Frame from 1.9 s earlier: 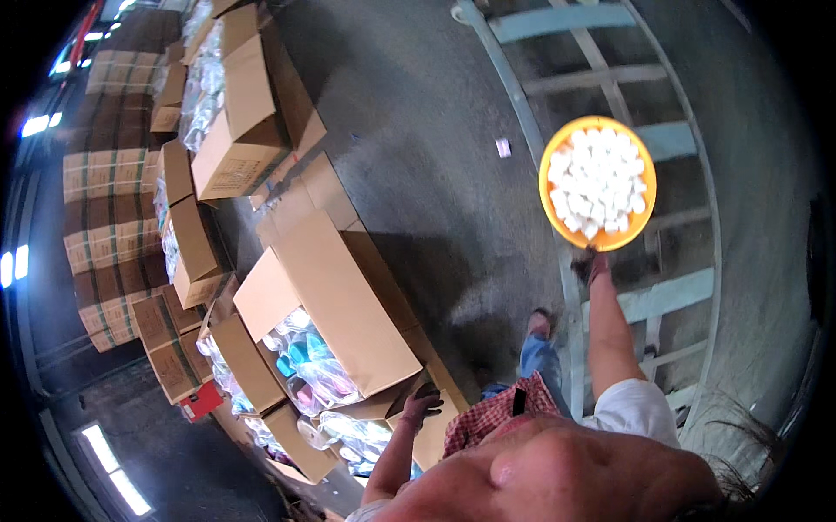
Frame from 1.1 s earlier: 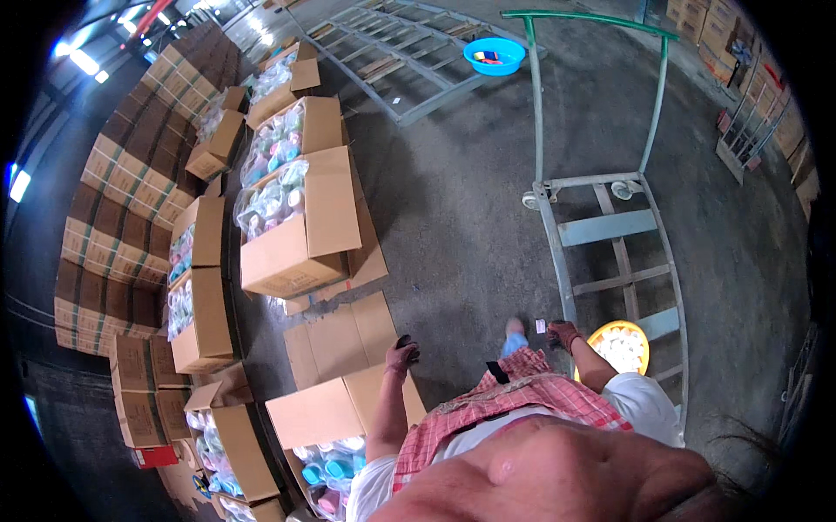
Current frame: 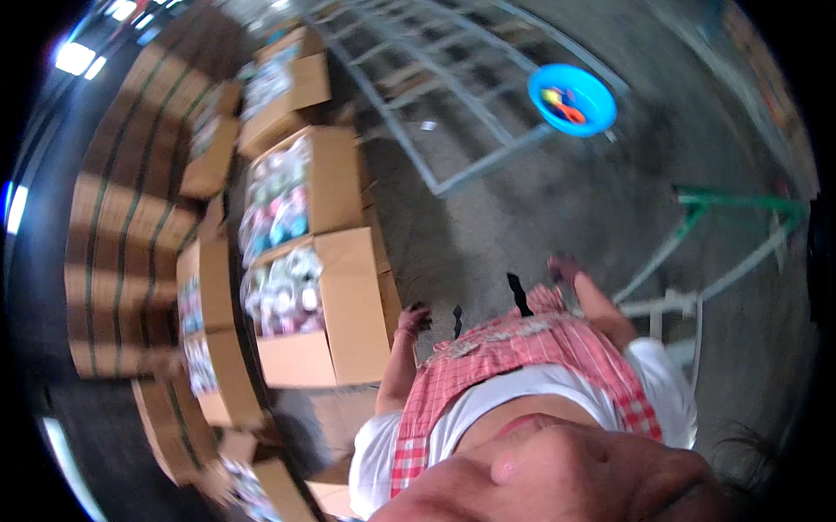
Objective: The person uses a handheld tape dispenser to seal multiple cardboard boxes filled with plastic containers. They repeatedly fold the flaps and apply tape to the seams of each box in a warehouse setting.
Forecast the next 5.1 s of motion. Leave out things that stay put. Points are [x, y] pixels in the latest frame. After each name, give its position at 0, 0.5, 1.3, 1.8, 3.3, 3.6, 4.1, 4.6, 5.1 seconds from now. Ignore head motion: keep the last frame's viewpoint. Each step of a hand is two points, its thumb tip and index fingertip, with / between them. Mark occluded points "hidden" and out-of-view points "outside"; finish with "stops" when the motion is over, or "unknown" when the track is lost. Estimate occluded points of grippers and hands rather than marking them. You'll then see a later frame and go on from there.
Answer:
orange and blue tape dispenser: [562, 106] [562, 106] [562, 106] [563, 113] [378, 337] [413, 388] [387, 477] [342, 484] [284, 470]
left hand: [426, 307]/[424, 302] [417, 262]/[417, 262] [444, 172]/[441, 176] [474, 162]/[466, 170] [377, 358]/[372, 352] [410, 407]/[407, 401] [382, 491]/[382, 487] [333, 495]/[333, 487] [276, 478]/[276, 471]
right hand: [550, 270]/[551, 272] [529, 185]/[535, 188] [549, 109]/[555, 107] [557, 111]/[559, 104] [370, 283]/[372, 288] [345, 323]/[345, 324] [343, 390]/[345, 387] [312, 401]/[315, 397] [236, 392]/[238, 391]

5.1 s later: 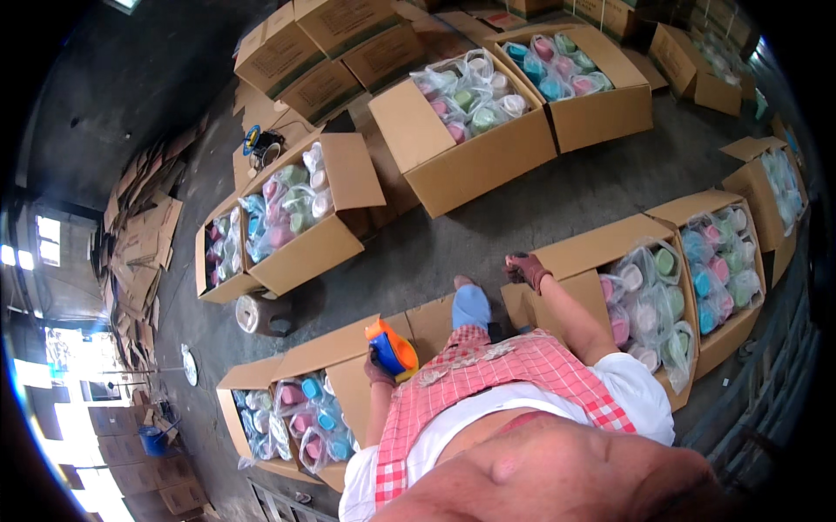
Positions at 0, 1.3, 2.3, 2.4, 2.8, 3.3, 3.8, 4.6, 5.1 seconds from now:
orange and blue tape dispenser: [391, 350] [424, 143] [391, 151] [390, 151] [390, 150] [390, 151] [395, 145] [420, 136] [412, 148]
cardboard box of plastic containers: [464, 128] [463, 134] [452, 167] [450, 169] [455, 140] [450, 143] [445, 154] [447, 126] [447, 133]
left hand: [372, 346]/[381, 337] [413, 143]/[414, 146] [379, 149]/[382, 151] [379, 148]/[381, 150] [378, 145]/[379, 149] [379, 149]/[382, 152] [384, 141]/[386, 145] [414, 131]/[413, 138] [406, 138]/[405, 151]
right hand: [509, 258]/[512, 262] [563, 136]/[569, 143] [546, 194]/[537, 201] [545, 195]/[539, 202] [552, 182]/[554, 185] [502, 187]/[508, 180] [529, 235]/[522, 239] [524, 81]/[532, 86] [524, 81]/[523, 82]

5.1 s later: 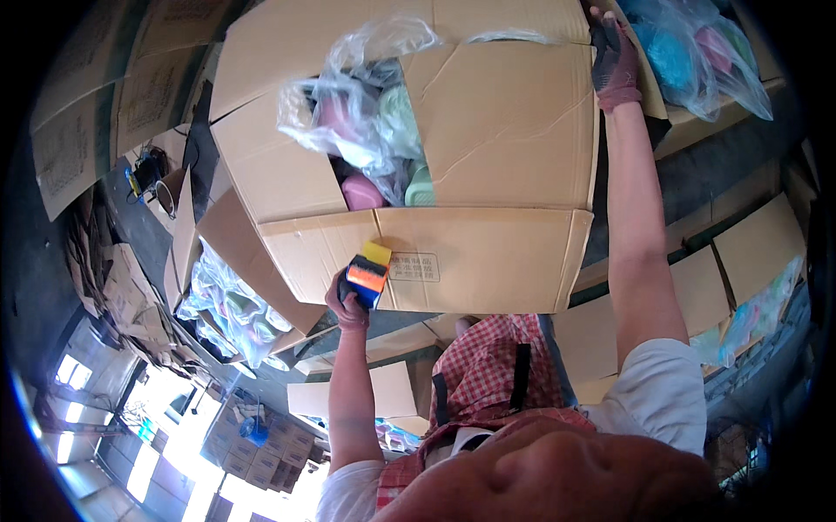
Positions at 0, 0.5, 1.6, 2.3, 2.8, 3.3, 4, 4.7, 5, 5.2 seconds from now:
orange and blue tape dispenser: [366, 277] [361, 265] [426, 182] [439, 191] [566, 196] [561, 215] [266, 197] [300, 202] [286, 204] [337, 206]
cardboard box of plastic containers: [411, 150] [422, 146] [438, 147] [431, 158] [429, 144] [446, 167] [446, 163] [437, 162] [426, 165] [441, 189]
left hand: [348, 290]/[351, 266] [340, 275]/[345, 252] [408, 173]/[402, 164] [424, 197]/[413, 167] [565, 206]/[543, 167] [533, 241]/[535, 177] [274, 200]/[266, 194] [304, 221]/[285, 207] [285, 218]/[277, 214] [334, 225]/[324, 219]
right hand: [608, 17]/[596, 8] [600, 41]/[584, 26] [607, 196]/[608, 192] [474, 166]/[470, 172] [601, 172]/[603, 179] [645, 162]/[628, 152] [432, 159]/[451, 120] [412, 157]/[426, 116] [543, 38]/[559, 26] [593, 103]/[606, 89]

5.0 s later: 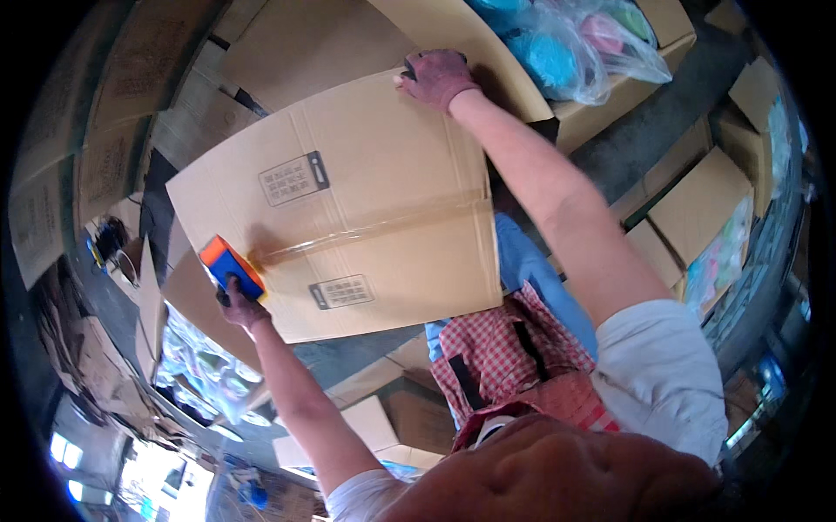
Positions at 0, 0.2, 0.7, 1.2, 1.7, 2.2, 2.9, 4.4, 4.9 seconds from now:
orange and blue tape dispenser: [232, 269] [271, 263] [358, 246] [437, 147] [532, 42] [522, 42] outside outside outside
cardboard box of plastic containers: [346, 215] [357, 234] [364, 230] stops
cardboard box of plastic containers: [575, 65] [575, 65] [561, 56] [581, 23] [564, 8] [566, 4] outside outside outside
left hand: [233, 281]/[227, 278] [270, 279]/[263, 275] [357, 262]/[346, 256] [426, 179]/[421, 172] [540, 49]/[515, 38] [526, 43]/[508, 40] outside outside outside
right hand: [406, 85]/[420, 68] [459, 126]/[473, 110] [505, 114]/[497, 114] [580, 92]/[565, 96] [673, 87]/[658, 84] [652, 128]/[631, 122] [621, 3]/[616, 5] [616, 3]/[614, 10] outside

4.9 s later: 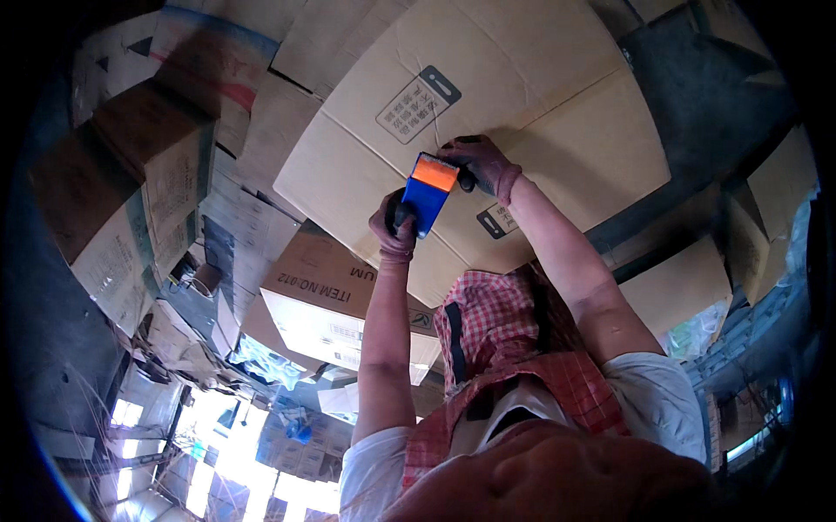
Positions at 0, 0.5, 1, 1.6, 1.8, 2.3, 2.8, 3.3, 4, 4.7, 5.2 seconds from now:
orange and blue tape dispenser: [427, 192] [560, 112] [533, 144] [323, 309] [350, 263] [352, 285] [400, 268] [520, 241] hidden hidden hidden
cardboard box of plastic containers: [477, 137] [490, 122] [473, 132] [469, 161] [474, 156] [485, 133] [439, 108] stops
left hand: [415, 213]/[403, 191] [553, 128]/[525, 104] [522, 175]/[494, 147] [329, 322]/[318, 318] [360, 272]/[350, 272] [347, 287]/[350, 287] [386, 279]/[393, 276] [505, 244]/[504, 246] unknown
right hand: [445, 150]/[445, 154] [658, 59]/[659, 65] [621, 76]/[621, 82] [470, 128]/[461, 102] [436, 178]/[427, 150] [431, 189]/[417, 154] [655, 77]/[644, 75] [687, 188]/[685, 191] unknown

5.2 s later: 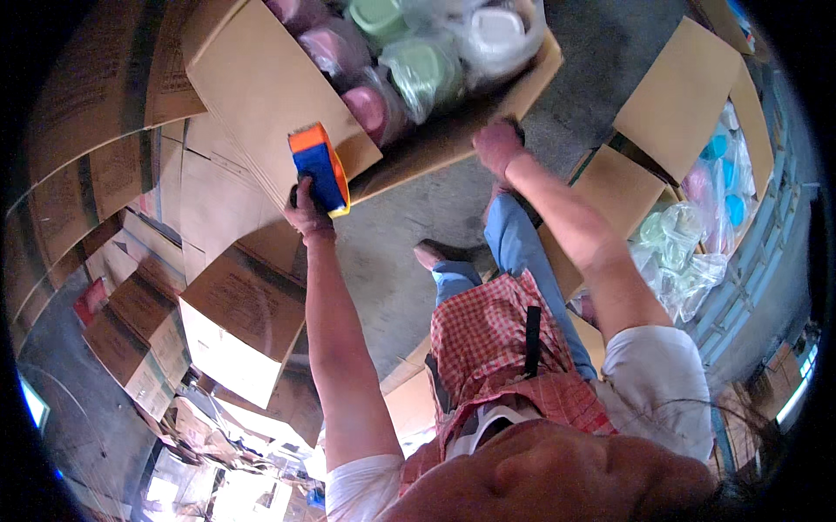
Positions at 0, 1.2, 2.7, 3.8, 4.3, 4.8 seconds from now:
orange and blue tape dispenser: [320, 170] [315, 215] [313, 181] [405, 83] [463, 63] [515, 50]
cardboard box of plastic containers: [372, 85] [391, 102] [383, 70] [387, 66] [419, 37] [409, 78]
left hand: [306, 179]/[310, 183] [299, 222]/[301, 223] [300, 193]/[305, 204] [385, 82]/[377, 90] [456, 73]/[435, 68] [513, 57]/[491, 41]
right hand: [485, 146]/[488, 146] [539, 187]/[537, 171] outside [488, 44]/[479, 42] [543, 55]/[539, 57] [533, 73]/[537, 83]

